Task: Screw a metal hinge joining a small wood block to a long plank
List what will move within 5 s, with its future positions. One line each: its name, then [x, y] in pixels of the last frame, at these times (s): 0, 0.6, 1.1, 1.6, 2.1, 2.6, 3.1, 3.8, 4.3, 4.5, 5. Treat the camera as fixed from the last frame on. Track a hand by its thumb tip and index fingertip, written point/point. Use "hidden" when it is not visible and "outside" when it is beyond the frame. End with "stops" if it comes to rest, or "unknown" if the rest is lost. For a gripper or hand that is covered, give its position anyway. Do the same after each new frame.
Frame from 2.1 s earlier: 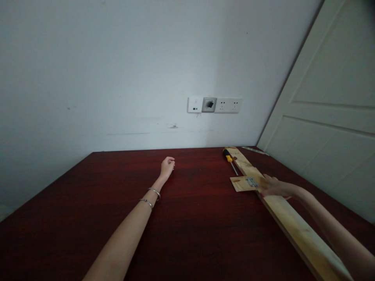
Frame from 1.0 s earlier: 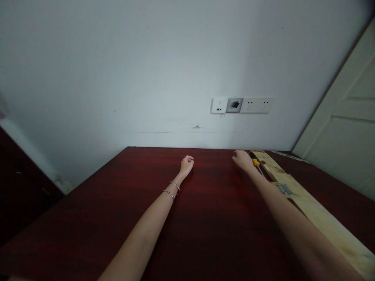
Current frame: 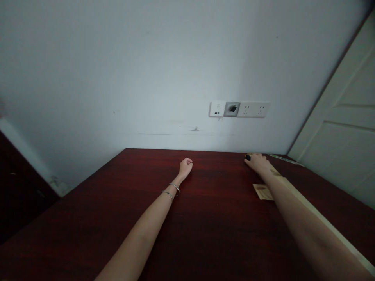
long wooden plank with hinged block: [289, 186] [289, 186] [289, 186] [289, 186] [289, 186] [289, 186] [298, 194] [295, 192] [295, 188] [281, 182] [229, 185]
left hand: [190, 165]/[192, 162] [194, 168]/[193, 162] [194, 168]/[193, 163] [194, 168]/[192, 162] [194, 168]/[192, 163] [231, 175]/[228, 167] [275, 203]/[267, 186] [273, 202]/[270, 186] [271, 200]/[269, 181] [260, 196]/[259, 177] [212, 199]/[215, 180]
right hand: [245, 159]/[251, 158] [209, 167]/[214, 164] [211, 167]/[213, 164] [211, 169]/[214, 164] [235, 171]/[237, 161] unknown

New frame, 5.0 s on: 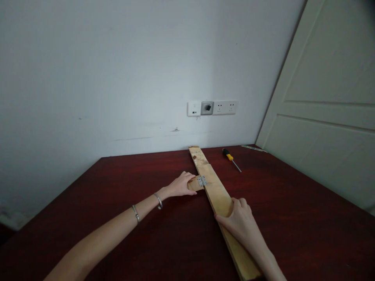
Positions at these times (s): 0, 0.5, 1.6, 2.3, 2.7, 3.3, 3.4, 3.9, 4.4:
black and yellow screwdriver: [230, 158] [230, 158] [230, 158] [229, 156] [222, 149] [195, 154] [193, 157] [190, 158] [190, 159]
long wooden plank with hinged block: [210, 180] [197, 184] stops
left hand: [197, 196]/[198, 178] [184, 200]/[186, 180] [176, 176]/[176, 173] [163, 165]/[165, 167] stops
right hand: [220, 212]/[228, 203] [204, 218]/[213, 209] [230, 159]/[231, 157] [224, 156]/[229, 155] [219, 145]/[223, 146] [196, 152]/[197, 140] [193, 155]/[193, 142] [190, 156]/[192, 144] [190, 157]/[192, 144]

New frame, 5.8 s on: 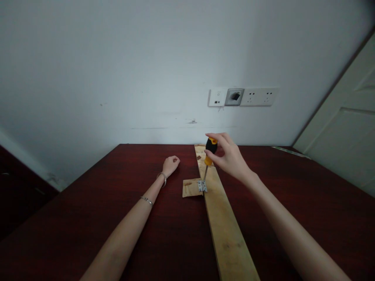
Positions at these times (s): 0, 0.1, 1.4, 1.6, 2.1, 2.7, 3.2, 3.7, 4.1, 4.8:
black and yellow screwdriver: [209, 160] [209, 160] [207, 160] [210, 160] [209, 160] [209, 160] [208, 160] [211, 155] [222, 160] [223, 165]
left hand: [178, 161]/[180, 163] [178, 161]/[180, 163] [179, 162]/[180, 164] [179, 162]/[181, 164] [179, 162]/[180, 164] [179, 162]/[180, 164] [179, 162]/[180, 164] [179, 162]/[181, 163] [197, 175]/[199, 173] [203, 184]/[203, 183]
right hand: [208, 151]/[206, 136] [211, 151]/[206, 134] [205, 153]/[203, 134] [209, 153]/[205, 133] [209, 152]/[208, 131] [210, 153]/[208, 131] [207, 153]/[208, 130] [215, 149]/[215, 126] [220, 149]/[220, 130] [219, 154]/[218, 139]

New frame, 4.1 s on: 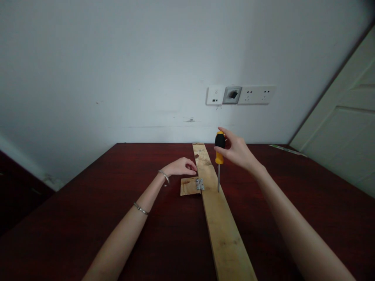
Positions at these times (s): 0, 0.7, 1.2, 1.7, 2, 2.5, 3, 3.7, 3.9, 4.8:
black and yellow screwdriver: [219, 158] [221, 163] [221, 164] [221, 164] [220, 168] [217, 174] stops
left hand: [194, 174]/[196, 171] [201, 183]/[200, 181] [201, 182]/[200, 181] [200, 182]/[200, 181] [200, 181]/[200, 181] [201, 182]/[199, 181] [194, 178]/[196, 176] [200, 183]/[200, 181] stops
right hand: [217, 147]/[217, 129] [216, 152]/[215, 137] [216, 152]/[215, 137] [216, 153]/[215, 138] [211, 155]/[211, 144] [207, 166]/[203, 156] stops

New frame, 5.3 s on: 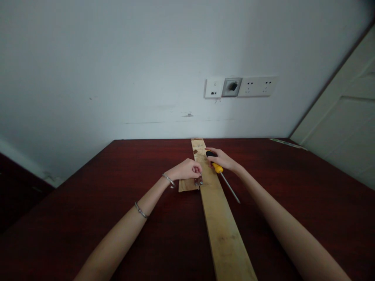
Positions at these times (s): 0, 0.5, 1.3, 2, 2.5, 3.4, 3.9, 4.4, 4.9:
black and yellow screwdriver: [218, 169] [215, 176] [216, 179] [217, 176] [220, 157] [216, 151] [207, 155] stops
small metal screw: [201, 176] [201, 176] [192, 160] [154, 165] stops
left hand: [198, 176]/[201, 176] [200, 176]/[201, 176] [190, 159]/[190, 159] [156, 163]/[154, 165] [175, 159]/[174, 159] [196, 186]/[199, 171] [196, 195]/[201, 170] stops
right hand: [209, 160]/[204, 149] [204, 171]/[202, 162] [203, 174]/[201, 163] [203, 169]/[202, 160] [211, 144]/[212, 132] [214, 137]/[219, 122] [204, 143]/[208, 126] [202, 145]/[205, 128] [202, 146]/[205, 128]

